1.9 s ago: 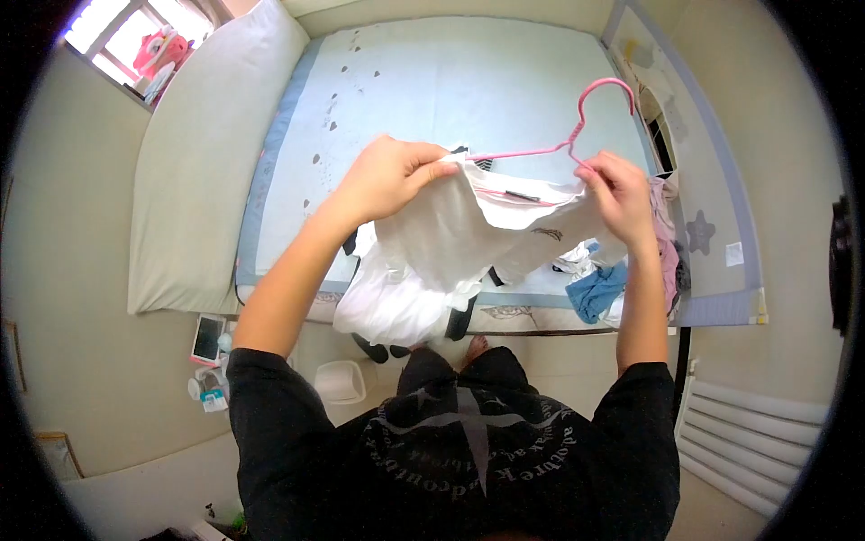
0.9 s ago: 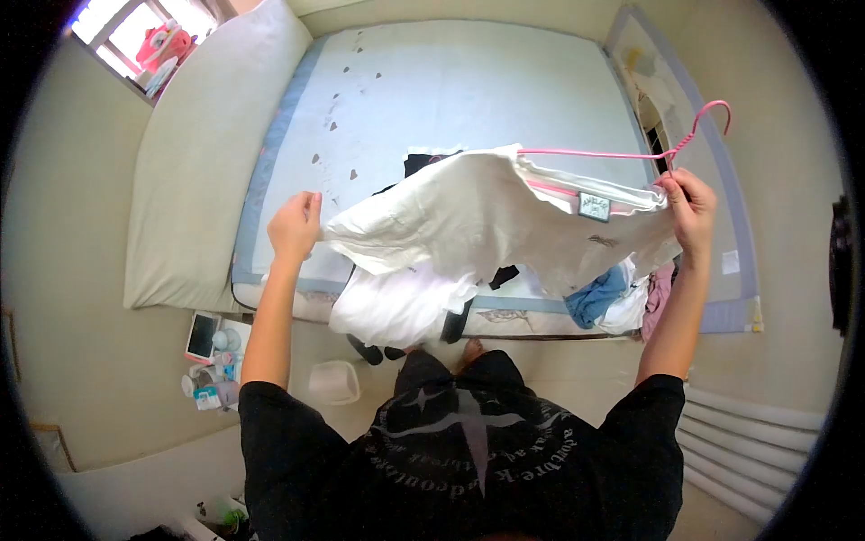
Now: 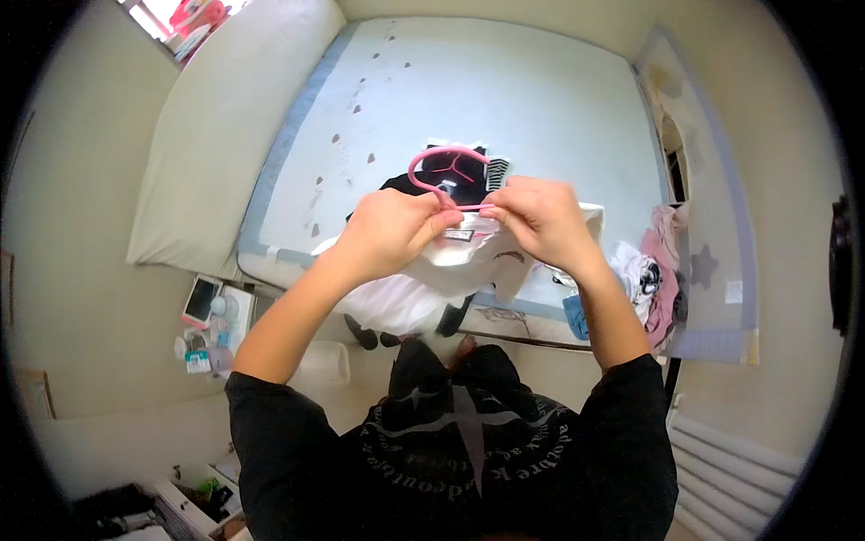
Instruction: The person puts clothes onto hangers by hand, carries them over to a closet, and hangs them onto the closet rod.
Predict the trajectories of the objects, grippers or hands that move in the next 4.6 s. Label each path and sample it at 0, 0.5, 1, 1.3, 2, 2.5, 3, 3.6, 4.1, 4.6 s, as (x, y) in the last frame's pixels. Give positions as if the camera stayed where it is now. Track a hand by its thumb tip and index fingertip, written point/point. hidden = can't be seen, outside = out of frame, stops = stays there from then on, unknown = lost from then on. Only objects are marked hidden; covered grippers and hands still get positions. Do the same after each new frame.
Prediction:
white rainbow-logo shirt on pink hanger: (473, 257) (334, 299) (257, 362) (240, 399) (258, 336) (262, 313) (262, 345) (248, 422) (219, 486) (191, 489)
bunch of white T-shirts on blue and white hangers: (399, 295) (399, 295) (399, 295) (399, 295) (392, 261) (404, 268) (390, 275) (285, 332) (214, 438) (171, 461)
left hand: (456, 219)/(445, 222) (253, 257)/(273, 276) (206, 346)/(228, 350) (210, 386)/(229, 391) (204, 413)/(216, 399) (209, 388)/(218, 388) (217, 413)/(226, 412) (248, 467)/(251, 458) (239, 502)/(237, 495) (200, 499)/(198, 492)
right hand: (491, 211)/(492, 207) (427, 208)/(420, 180) (287, 302)/(285, 294) (254, 351)/(255, 343) (430, 245)/(436, 228) (434, 219)/(447, 206) (418, 233)/(421, 232) (285, 331)/(286, 332) (212, 409)/(207, 405) (174, 439)/(169, 438)

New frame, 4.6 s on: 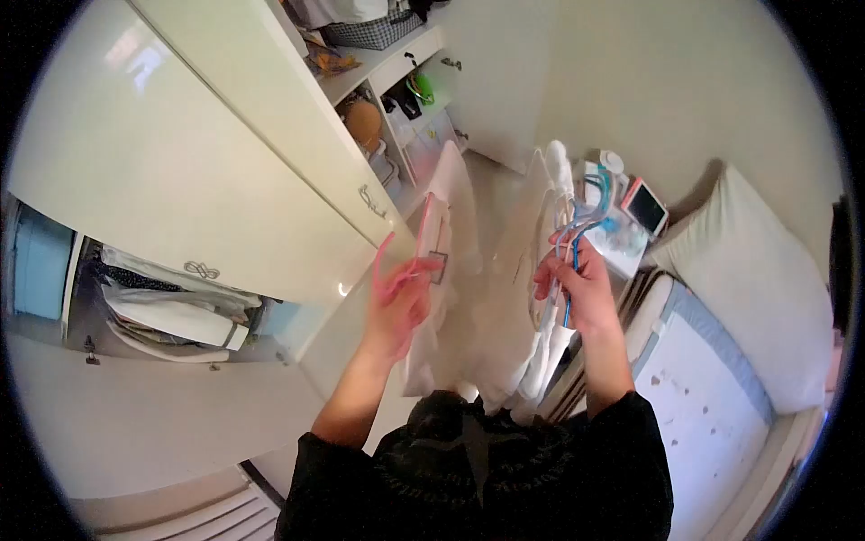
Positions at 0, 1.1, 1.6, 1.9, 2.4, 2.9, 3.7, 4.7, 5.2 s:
white rainbow-logo shirt on pink hanger: (443, 250) (415, 143) (388, 108) (392, 75) outside outside outside outside outside
bunch of white T-shirts on blue and white hangers: (527, 284) (459, 69) (432, 10) outside outside outside outside stops
left hand: (423, 275)/(436, 265) (423, 99)/(417, 83) (401, 50)/(385, 36) outside outside outside unknown
right hand: (550, 261)/(551, 239) (474, 31)/(467, 9) outside outside outside outside outside stops

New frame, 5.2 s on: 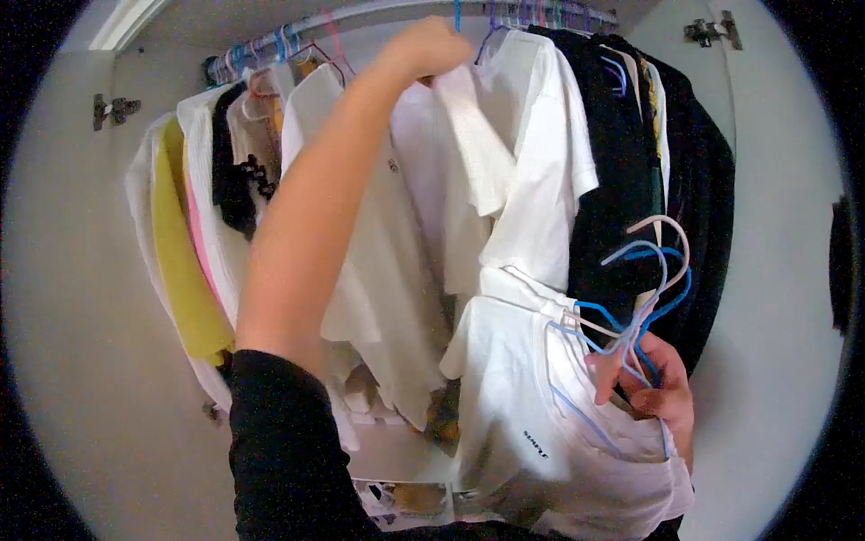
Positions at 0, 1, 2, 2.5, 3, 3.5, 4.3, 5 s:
bunch of white T-shirts on blue and white hangers: (554, 419) (601, 461) (599, 531) outside (454, 506) (416, 476) (403, 419) (335, 455)
plain white T-shirt on blue hanger: (473, 156) (387, 249) (367, 465) stops
left hand: (463, 49)/(455, 50) (306, 91)/(303, 82) (658, 408)/(641, 374) (609, 373)/(608, 361) (401, 300)/(426, 280) (363, 440)/(274, 351) (366, 426)/(264, 362) (262, 437)/(162, 399)
right hand: (638, 405)/(612, 358) (654, 376)/(621, 340) (657, 318)/(593, 319) (596, 354)/(579, 368) (361, 207)/(360, 216) (314, 120)/(319, 135) (334, 89)/(343, 111) (263, 123)/(270, 81)

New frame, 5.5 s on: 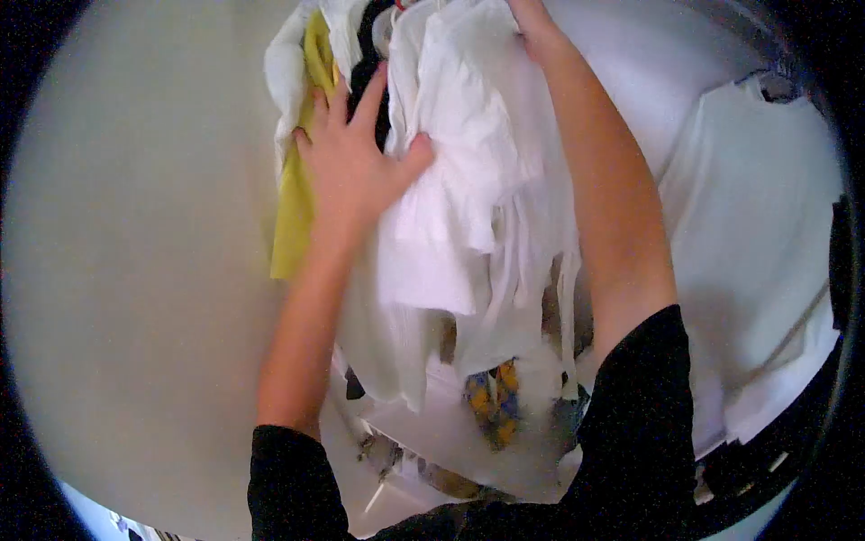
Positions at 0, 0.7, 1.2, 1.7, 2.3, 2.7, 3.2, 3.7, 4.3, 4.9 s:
bunch of white T-shirts on blue and white hangers: (480, 156) (545, 149) stops
white long-sleeved shirt on purple hanger: (750, 250) (750, 250) (750, 250) (701, 343) (704, 318) (681, 300) (672, 289) (716, 314) (761, 355) (764, 344)
bunch of mostly black clothes on hangers: (770, 453) (770, 453) (795, 436) (774, 438) (761, 361) (746, 340) (741, 331) (759, 345) (759, 345) (762, 358)
left hand: (421, 141)/(381, 67) (468, 302)/(433, 238) (698, 387)/(732, 288) (801, 164)/(783, 125) (803, 176)/(791, 119) (772, 143)/(759, 93) (751, 132)/(737, 86) (808, 199)/(800, 134) unknown
right hand: outside (468, 319)/(481, 272) unknown

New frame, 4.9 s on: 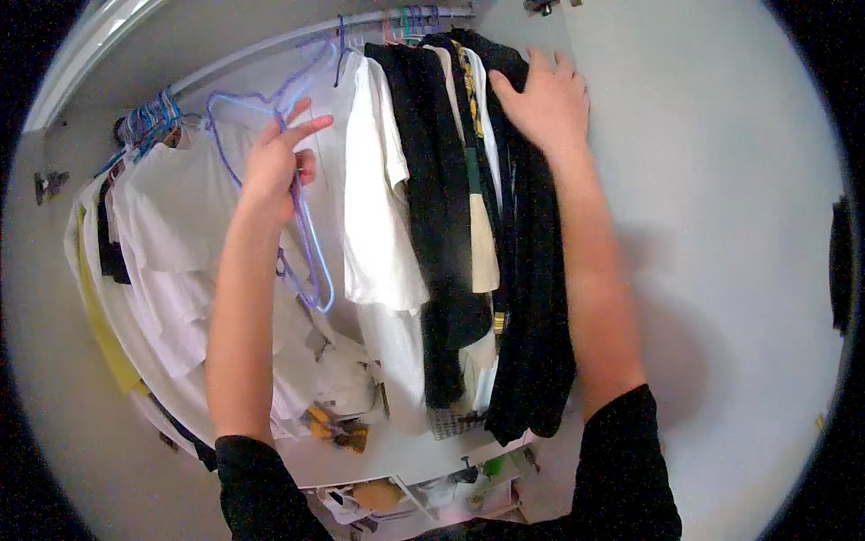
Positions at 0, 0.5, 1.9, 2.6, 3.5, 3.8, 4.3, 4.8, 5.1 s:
white long-sleeved shirt on purple hanger: (378, 230) (362, 237) (363, 243) (363, 243) hidden hidden hidden hidden hidden
bunch of mostly black clothes on hangers: (480, 237) (460, 245) (508, 267) (508, 267) hidden hidden hidden hidden hidden
light blue hanger: (291, 183) (331, 162) (255, 353) (267, 540) hidden hidden hidden hidden hidden
purple hanger: (277, 183) (335, 176) (261, 353) outside hidden hidden hidden hidden hidden
left hand: (301, 121)/(305, 105) (371, 122)/(364, 115) (261, 368)/(275, 361) outside unknown
right hand: (494, 75)/(531, 50) (419, 138)/(452, 78) (362, 433)/(350, 392) (262, 530)/(249, 519) unknown

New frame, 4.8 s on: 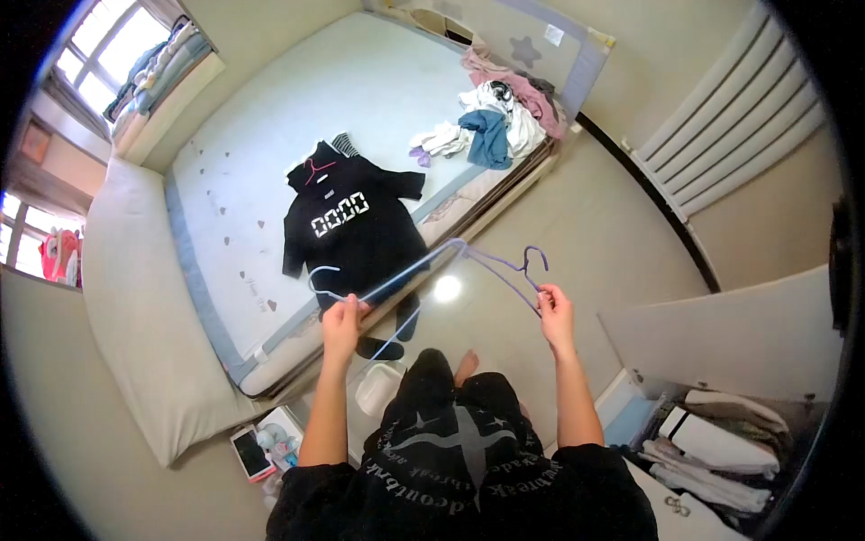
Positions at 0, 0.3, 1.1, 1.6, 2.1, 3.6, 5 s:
light blue hanger: (378, 298) (374, 225) (389, 147) (418, 109) (423, 84) (333, 98) (336, 79)
purple hanger: (516, 277) (496, 242) (448, 213) (446, 198) stops
white T-shirt with black graphic print: (511, 111) (511, 111) (511, 111) (493, 103) (465, 80) (395, 56) (403, 66)
left hand: (351, 295)/(366, 309) (341, 232)/(357, 236) (363, 151)/(376, 157) (402, 108)/(411, 114) (427, 84)/(430, 92) (347, 97)/(341, 101) (349, 76)/(341, 76)
right hand: (540, 294)/(537, 291) (514, 230)/(511, 228) (441, 166)/(440, 167) (504, 103)/(514, 100) (474, 79)/(475, 80) outside/(404, 7) (436, 31)/(430, 35)

